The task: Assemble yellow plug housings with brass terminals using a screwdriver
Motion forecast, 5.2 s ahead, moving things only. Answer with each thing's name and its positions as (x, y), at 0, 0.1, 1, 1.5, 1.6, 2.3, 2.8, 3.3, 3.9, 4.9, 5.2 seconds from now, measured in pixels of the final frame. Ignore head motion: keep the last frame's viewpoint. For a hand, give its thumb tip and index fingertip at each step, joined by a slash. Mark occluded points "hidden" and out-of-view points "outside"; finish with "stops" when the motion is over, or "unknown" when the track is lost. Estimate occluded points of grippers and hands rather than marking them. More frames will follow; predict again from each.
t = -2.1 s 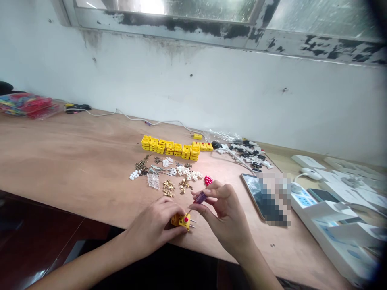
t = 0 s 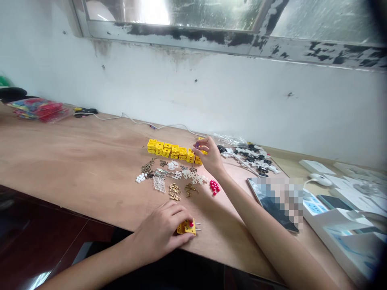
purple-handled screwdriver: (197, 145) (196, 145) (206, 191) (205, 207) (208, 207) (209, 214) (207, 212) (205, 215) (207, 223) (204, 220) (205, 218)
left hand: (192, 237)/(192, 226) (193, 237)/(193, 225) (186, 212)/(189, 207) (186, 214)/(185, 217) (186, 214)/(184, 218) (194, 241)/(192, 221) (192, 237)/(196, 221) (194, 235)/(195, 223) (196, 235)/(200, 227) (196, 239)/(199, 226) (196, 237)/(195, 230)
right hand: (194, 144)/(194, 139) (194, 144)/(194, 139) (210, 189)/(224, 183) (211, 210)/(229, 206) (213, 210)/(232, 206) (212, 217)/(227, 211) (208, 216)/(219, 209) (204, 220)/(214, 216) (205, 225)/(215, 223) (208, 222)/(209, 213) (205, 223)/(214, 217)

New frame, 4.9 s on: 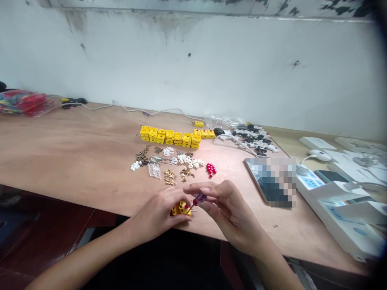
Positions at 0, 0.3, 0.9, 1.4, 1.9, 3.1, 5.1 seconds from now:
left hand: (192, 219)/(194, 207) (191, 218)/(190, 211) (191, 219)/(194, 209) (192, 218)/(194, 209) (192, 218)/(191, 212) (192, 217)/(195, 208) (193, 216)/(191, 215)
right hand: (201, 203)/(200, 195) (198, 204)/(205, 198) (203, 203)/(204, 203) stops

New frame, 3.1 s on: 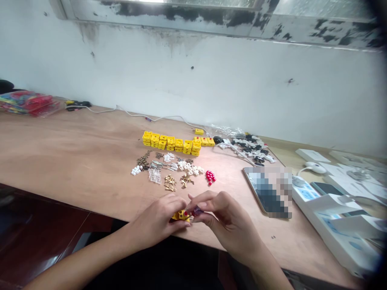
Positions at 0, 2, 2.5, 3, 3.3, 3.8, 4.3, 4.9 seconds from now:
purple-handled screwdriver: (195, 212) (194, 207) (193, 208) (194, 207) (196, 207) (216, 194) (215, 199) (218, 201)
left hand: (191, 225)/(194, 216) (192, 224)/(190, 223) (192, 223)/(191, 221) (192, 223)/(192, 223) (191, 224)/(194, 201) (183, 221)/(187, 221) (187, 221)/(189, 220) (185, 220)/(188, 215)

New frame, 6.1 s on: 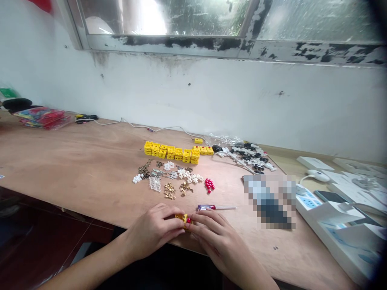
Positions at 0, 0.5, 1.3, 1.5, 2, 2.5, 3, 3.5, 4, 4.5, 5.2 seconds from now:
yellow plug base with pins and red button: (183, 221) (183, 221) (183, 221) (184, 221) (187, 223) (188, 224) (188, 224) (188, 224) (188, 223) (188, 222) (191, 227)
yellow plug cover: (187, 151) (187, 151) (187, 151) (187, 151) (187, 151) (187, 151) (187, 151) (187, 151) (187, 151) (190, 169) (198, 219)
left hand: (184, 229)/(188, 227) (184, 229)/(189, 227) (183, 227)/(186, 223) (183, 226)/(186, 217) (183, 215)/(186, 208) (180, 140)/(180, 134) unknown
right hand: (199, 233)/(181, 221) (198, 233)/(182, 222) (199, 233)/(183, 225) (201, 231)/(184, 223) (205, 224)/(192, 217) (208, 225)/(195, 220) (207, 225)/(194, 222) (205, 225)/(193, 223) (205, 226)/(194, 223) (205, 226)/(194, 224) (208, 232)/(208, 215)

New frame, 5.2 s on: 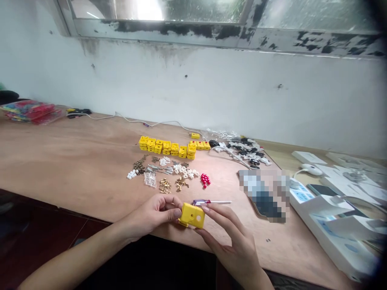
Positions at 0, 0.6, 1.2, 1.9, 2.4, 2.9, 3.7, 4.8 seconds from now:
purple-handled screwdriver: (210, 202) (210, 202) (210, 202) (202, 164) (186, 173) (185, 170) (201, 192) (192, 197)
yellow plug cover: (192, 215) (181, 215) stops
left hand: (188, 213)/(184, 219) (176, 225)/(187, 204) (181, 226)/(185, 217) (180, 224)/(182, 218) (151, 153)/(151, 147) unknown
right hand: (203, 227)/(202, 210) (191, 223)/(185, 209) (190, 223)/(182, 212) (205, 176)/(195, 160) (189, 177)/(181, 168) (188, 174)/(180, 164) (200, 198)/(221, 180) (193, 203)/(203, 185)

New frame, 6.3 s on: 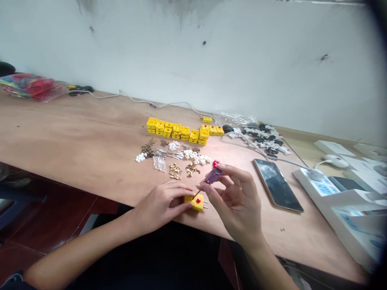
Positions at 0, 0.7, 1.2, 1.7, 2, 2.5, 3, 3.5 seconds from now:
purple-handled screwdriver: (207, 182) (206, 189) (208, 190) (210, 189) (205, 188) (206, 188) (208, 187) (211, 187)
left hand: (194, 206)/(199, 197) (197, 201)/(200, 201) (196, 201)/(199, 201) (197, 201)/(199, 201) (196, 201)/(199, 201) (196, 201)/(199, 201) (199, 205)/(198, 201) (201, 208)/(196, 202)
right hand: (207, 188)/(219, 169) (201, 194)/(220, 182) (214, 194)/(224, 188) (209, 193)/(223, 193) (208, 191)/(215, 186) (212, 189)/(214, 181) (215, 187)/(216, 181) (210, 188)/(224, 185)

